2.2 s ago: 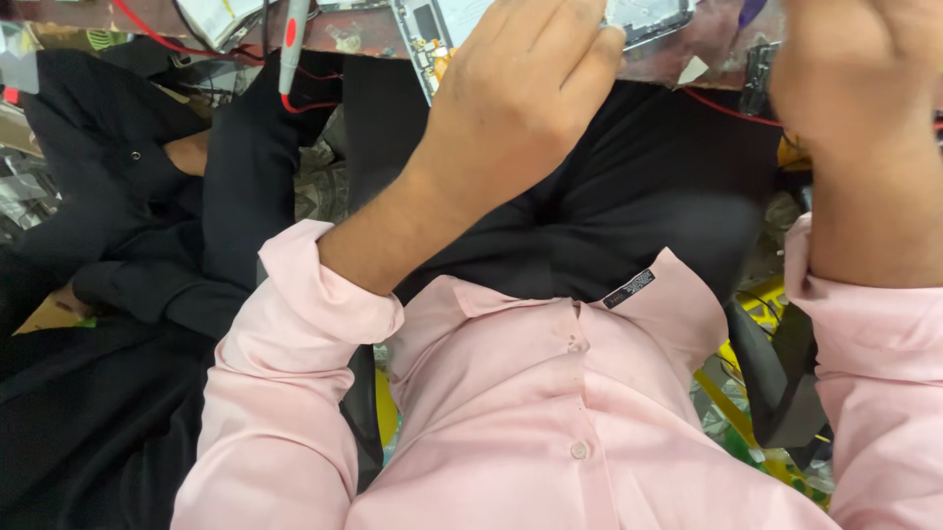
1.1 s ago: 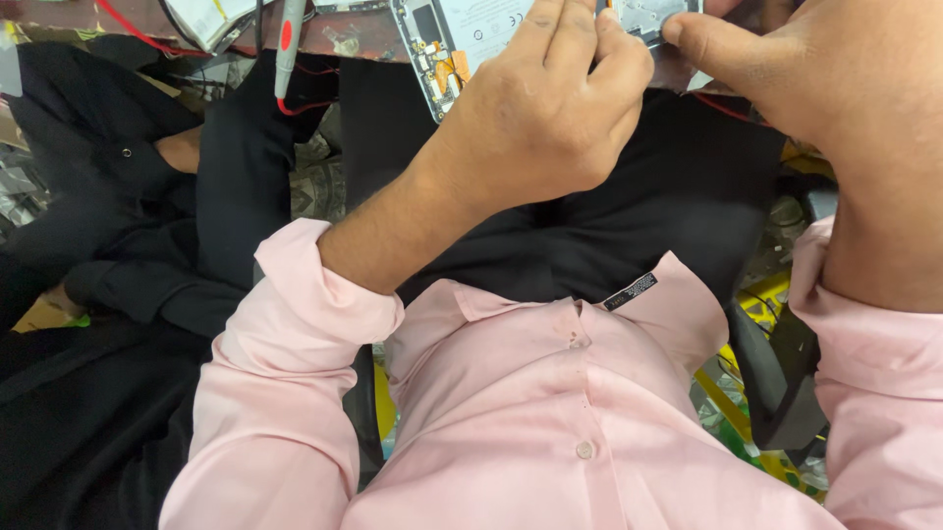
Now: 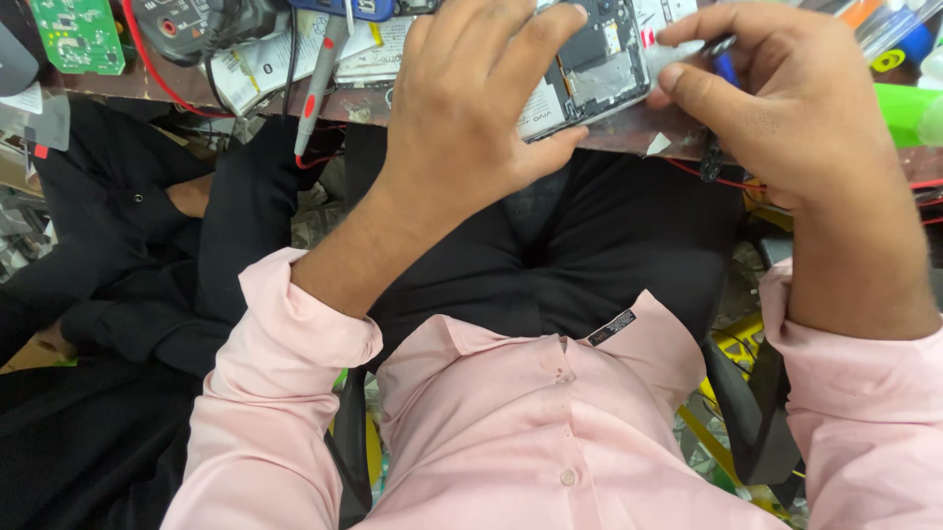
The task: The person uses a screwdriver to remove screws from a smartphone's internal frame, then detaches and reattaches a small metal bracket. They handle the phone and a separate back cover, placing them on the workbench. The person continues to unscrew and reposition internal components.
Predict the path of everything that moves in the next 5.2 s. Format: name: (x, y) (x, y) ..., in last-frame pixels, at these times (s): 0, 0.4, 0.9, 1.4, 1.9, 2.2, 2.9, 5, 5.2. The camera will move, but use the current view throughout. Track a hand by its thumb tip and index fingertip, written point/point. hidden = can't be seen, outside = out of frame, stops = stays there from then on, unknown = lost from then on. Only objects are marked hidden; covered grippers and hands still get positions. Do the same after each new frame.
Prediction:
opened vivo smartphone: (538, 81) (539, 86) (550, 89) (553, 89) (565, 90) (555, 98) (545, 97) (543, 65) (543, 65)
blue precision screwdriver: (723, 62) hidden hidden hidden hidden hidden (680, 136) (579, 197) (587, 197)
left hand: (569, 133)/(575, 20) (569, 140)/(571, 28) (576, 145)/(583, 42) (569, 143)/(579, 48) (552, 150)/(563, 59) (552, 160)/(559, 71) (564, 148)/(547, 50) unknown
right hand: (673, 75)/(668, 40) (657, 110)/(635, 130) (652, 123)/(623, 135) (652, 120)/(632, 143) (647, 130)/(629, 136) (627, 139)/(619, 122) (615, 160)/(612, 158) (561, 221)/(523, 208) (555, 218)/(527, 206)

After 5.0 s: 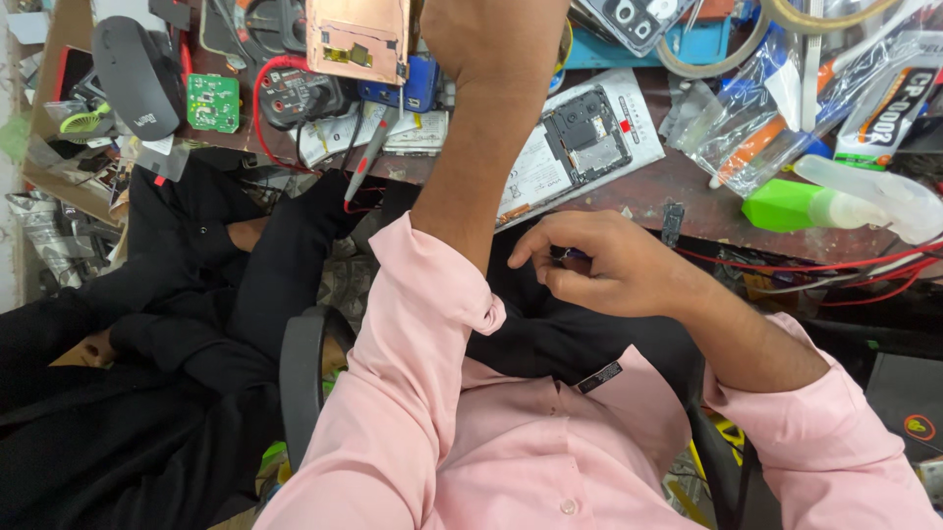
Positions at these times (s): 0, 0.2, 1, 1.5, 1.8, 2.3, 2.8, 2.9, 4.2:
blue precision screwdriver: (569, 256) (575, 256) (721, 156) (732, 189) (695, 239) (702, 279) (644, 148) (641, 133) (601, 106)
right hand: (554, 275)/(523, 261) (548, 271)/(525, 260) (705, 167)/(795, 118) (741, 199)/(845, 191) (705, 240)/(781, 216) (697, 280)/(775, 263) (650, 158)/(675, 130) (652, 141)/(675, 116) (617, 106)/(608, 92)

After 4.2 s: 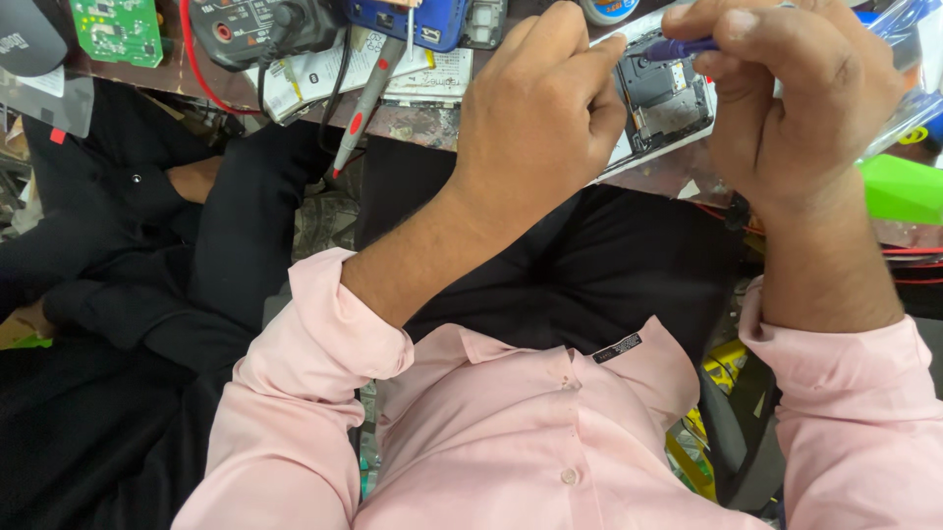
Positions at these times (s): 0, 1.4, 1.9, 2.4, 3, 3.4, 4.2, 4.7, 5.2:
opened vivo smartphone: (619, 103) (619, 103) (619, 103) (619, 103) (604, 134) (619, 183) (679, 499) (662, 441) (663, 452)
blue precision screwdriver: (704, 46) (720, 13) (715, 16) (729, 14) (844, 171) (869, 271) (869, 375) hidden hidden
left hand: (609, 83)/(621, 39) (628, 99)/(619, 41) (629, 98)/(619, 43) (629, 110)/(623, 35) (622, 183)/(566, 69) (625, 180)/(616, 86) (645, 332)/(603, 264) (643, 400)/(615, 329) (619, 412)/(618, 363)
right hand: (720, 45)/(727, 27) (717, 15)/outside (752, 15)/outside (748, 14)/outside (858, 183)/(942, 192) (886, 287)/outside (878, 405)/(894, 430) (698, 378)/(729, 274) (684, 408)/(683, 322)

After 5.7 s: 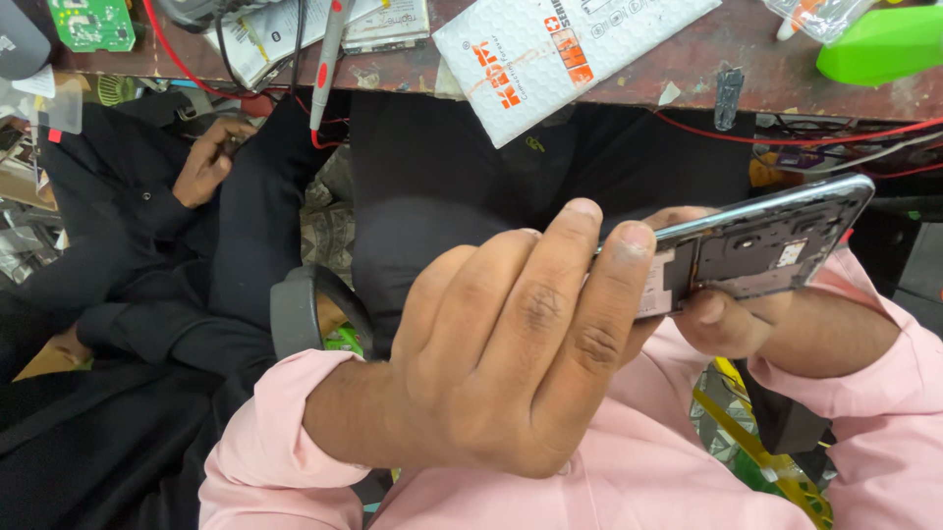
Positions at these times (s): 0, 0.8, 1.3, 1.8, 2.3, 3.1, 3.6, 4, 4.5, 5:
opened vivo smartphone: (670, 265) (661, 238) (628, 225) (613, 172) (521, 165) (488, 143) (467, 132) (466, 127) (474, 135) (476, 137)
blue precision screwdriver: hidden hidden hidden hidden (693, 186) (676, 140) (628, 169) (622, 169) stops
left hand: (616, 274)/(621, 217) (642, 247)/(599, 198) (640, 237)/(569, 180) (608, 230)/(569, 117) (483, 191)/(574, 175) (541, 246)/(553, 153) (520, 233)/(536, 131) (517, 226)/(535, 132) (535, 240)/(538, 143) (532, 235)/(541, 143)
right hand: (668, 314)/(623, 255) (688, 279)/(690, 188) (678, 257)/(669, 166) (676, 224)/(659, 167) (690, 176)/(688, 95) (654, 155)/(651, 102) (585, 172)/(575, 129) (575, 176)/(564, 131) (567, 177)/(553, 134) (568, 179)/(554, 137)

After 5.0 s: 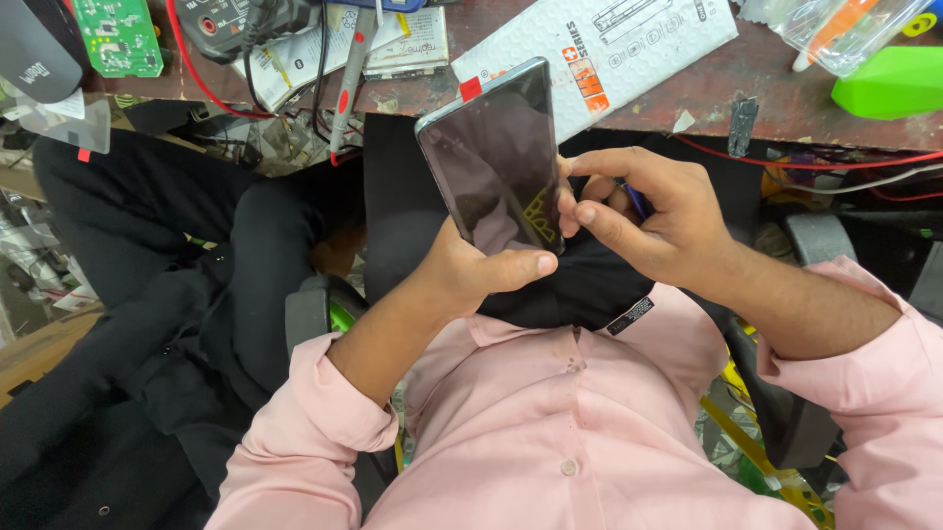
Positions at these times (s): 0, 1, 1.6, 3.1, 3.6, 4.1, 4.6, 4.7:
opened vivo smartphone: (495, 168) (512, 172) (508, 170) (532, 196) (546, 204) (548, 213) (541, 206) (539, 202)
blue precision screwdriver: (637, 200) hidden hidden (703, 241) (668, 287) (668, 281) stops
left hand: (548, 265)/(559, 172) (558, 268)/(573, 169) (556, 264)/(571, 170) (514, 253)/(571, 223) (510, 248)/(580, 230) (509, 258)/(576, 241) (509, 246)/(575, 232) (503, 233)/(573, 218)
right hand: (584, 206)/(571, 164) (688, 4)/(707, 8) outside/(763, 5) (638, 220)/(635, 204) (609, 240)/(602, 246) (605, 256)/(595, 260) (603, 220)/(596, 238) (602, 208)/(593, 222)

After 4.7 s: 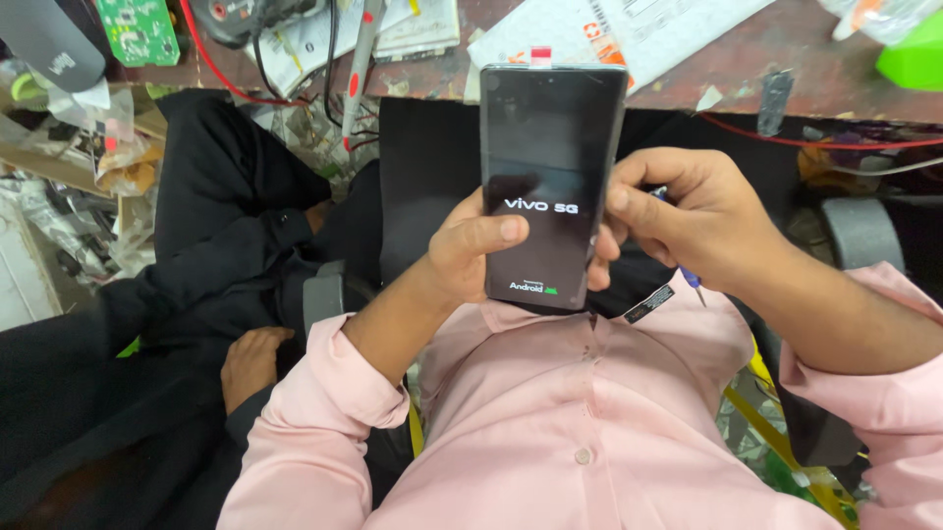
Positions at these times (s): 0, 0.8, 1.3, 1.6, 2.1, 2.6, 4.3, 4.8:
opened vivo smartphone: (548, 187) (656, 11) (633, 16) outside (603, 26) stops
blue precision screwdriver: (684, 265) (658, 226) (641, 201) (712, 131) (684, 140) (688, 138) (709, 196) (714, 197)
grey-blue phone back cover: hidden hidden hidden hidden outside hidden (645, 40) (643, 49)
left hand: (511, 219)/(587, 203) (662, 89)/outside (627, 104)/outside (660, 28)/(652, 10) outside unknown
right hand: (619, 193)/(610, 207) (543, 277)/(535, 250) (594, 210)/(594, 193) (655, 114)/(661, 67) (623, 131)/(636, 81) (625, 129)/(637, 80) (693, 85)/(675, 61) (688, 91)/(666, 68)

